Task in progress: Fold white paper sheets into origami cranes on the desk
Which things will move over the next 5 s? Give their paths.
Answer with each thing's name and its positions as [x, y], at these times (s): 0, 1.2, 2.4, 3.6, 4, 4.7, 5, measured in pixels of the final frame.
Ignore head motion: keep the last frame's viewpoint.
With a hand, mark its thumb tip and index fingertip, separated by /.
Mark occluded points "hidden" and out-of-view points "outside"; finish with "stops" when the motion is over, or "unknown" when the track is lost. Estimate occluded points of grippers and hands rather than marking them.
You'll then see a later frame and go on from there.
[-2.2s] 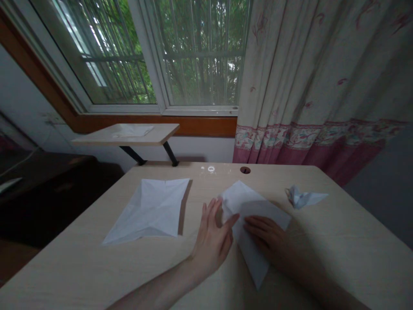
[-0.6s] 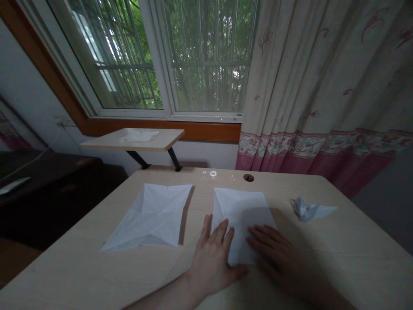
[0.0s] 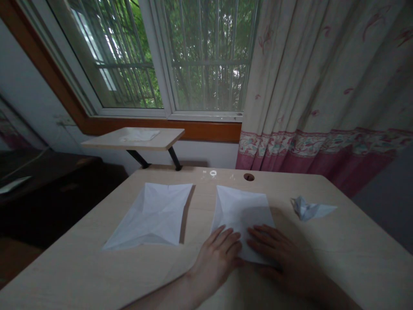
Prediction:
left hand: [243, 259]/[242, 245] [229, 236]/[234, 238] [227, 240]/[235, 230] [236, 254]/[243, 252] [238, 256]/[246, 249] [243, 262]/[250, 246] [242, 262]/[248, 245]
right hand: [261, 270]/[248, 242] [267, 228]/[267, 227] [271, 253]/[250, 242] [262, 243]/[249, 230] [263, 241]/[250, 230] [264, 238]/[251, 222] [266, 238]/[253, 221]

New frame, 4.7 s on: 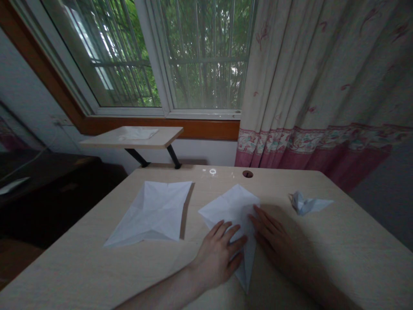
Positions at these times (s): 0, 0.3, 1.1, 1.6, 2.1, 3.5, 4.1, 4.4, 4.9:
left hand: [242, 256]/[249, 240] [241, 256]/[247, 239] [242, 255]/[245, 239] [238, 248]/[247, 239] [237, 246]/[247, 239] [235, 244]/[246, 239] [232, 246]/[247, 238] stops
right hand: [263, 233]/[250, 217] [264, 232]/[252, 216] [263, 230]/[259, 232] [262, 232]/[260, 236] [261, 234]/[261, 240] unknown

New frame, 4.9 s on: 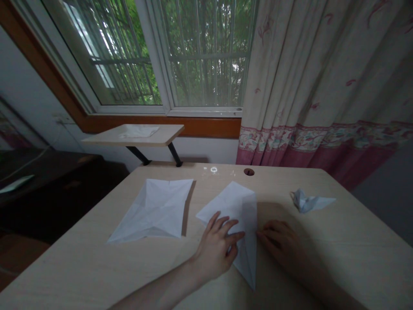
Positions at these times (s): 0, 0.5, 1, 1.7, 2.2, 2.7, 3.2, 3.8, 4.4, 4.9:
white origami paper sheet: [237, 218] [236, 218] [242, 212] [245, 215] [244, 213] [238, 213] [236, 214] [238, 214] [239, 209] [242, 207]
left hand: [234, 245]/[247, 236] [249, 258]/[252, 249] [244, 250]/[243, 235] [238, 250]/[246, 240] [237, 248]/[245, 237] [233, 231]/[232, 225] [225, 220]/[226, 219] [222, 233]/[227, 230] [236, 243]/[247, 232] [234, 240]/[242, 227]
right hand: [261, 233]/[258, 240] [261, 234]/[259, 242] [259, 239]/[256, 244] [272, 237]/[253, 230] [270, 231]/[262, 230] [265, 235]/[261, 242] [261, 235]/[261, 243] [261, 231]/[258, 234] [261, 235]/[253, 222] [261, 238]/[250, 223]

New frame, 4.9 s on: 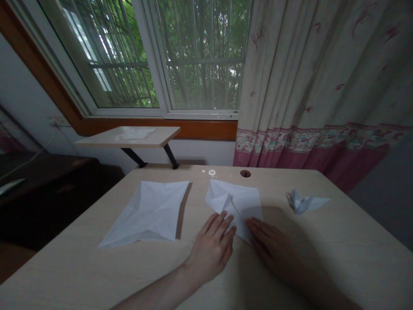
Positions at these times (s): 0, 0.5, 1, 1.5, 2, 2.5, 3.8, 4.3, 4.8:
white origami paper sheet: [237, 208] [239, 208] [243, 211] [250, 220] [251, 221] stops
left hand: [230, 242]/[238, 229] [229, 242]/[239, 228] [228, 242]/[238, 227] [226, 241]/[240, 229] [231, 247]/[246, 235] [232, 246]/[243, 239] [227, 233]/[224, 234] [231, 244]/[225, 235] [236, 260]/[229, 230]
right hand: [257, 240]/[246, 225] [256, 243]/[243, 230] [254, 248]/[242, 235] [257, 248]/[247, 244] [255, 229]/[256, 238] [252, 228]/[256, 237] [249, 231]/[252, 240] stops

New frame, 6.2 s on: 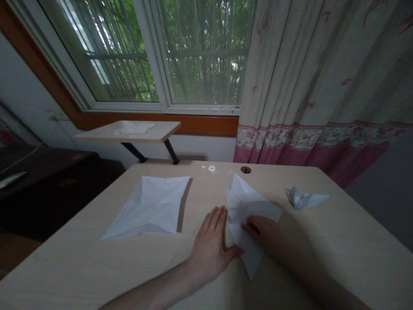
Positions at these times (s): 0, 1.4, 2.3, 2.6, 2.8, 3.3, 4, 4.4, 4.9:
white origami paper sheet: [250, 219] [243, 217] [238, 219] [238, 218] [237, 217] [236, 220] [237, 213] [237, 212] [236, 207]
left hand: [238, 249]/[229, 210] [235, 241]/[242, 230] [234, 243]/[237, 239] [233, 239]/[235, 228] [232, 235]/[233, 221] [234, 238]/[231, 213] [240, 253]/[236, 225] [237, 245]/[236, 233] [233, 232]/[233, 227]
right hand: [248, 225]/[250, 234] [256, 220]/[244, 212] [255, 221]/[244, 212] [254, 222]/[244, 212] [253, 223]/[244, 214] [252, 239]/[241, 226] [249, 237]/[239, 219] [255, 256]/[242, 224] [258, 244]/[248, 227]

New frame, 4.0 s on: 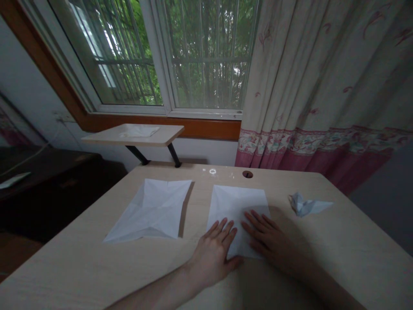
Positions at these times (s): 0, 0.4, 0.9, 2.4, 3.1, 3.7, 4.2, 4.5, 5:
left hand: [242, 260]/[238, 231] [239, 252]/[238, 239] [235, 239]/[235, 233] [228, 228]/[229, 225] [238, 247]/[238, 232] [235, 251]/[244, 248] [238, 248]/[247, 234] [233, 247]/[246, 231] [234, 248]/[245, 233]
right hand: [251, 244]/[241, 225] [257, 264]/[244, 231] [260, 252]/[250, 233] [258, 237]/[245, 232] [263, 229]/[246, 222] [259, 225]/[253, 207] [259, 223]/[260, 202] [259, 224]/[259, 202] [260, 225]/[257, 208]

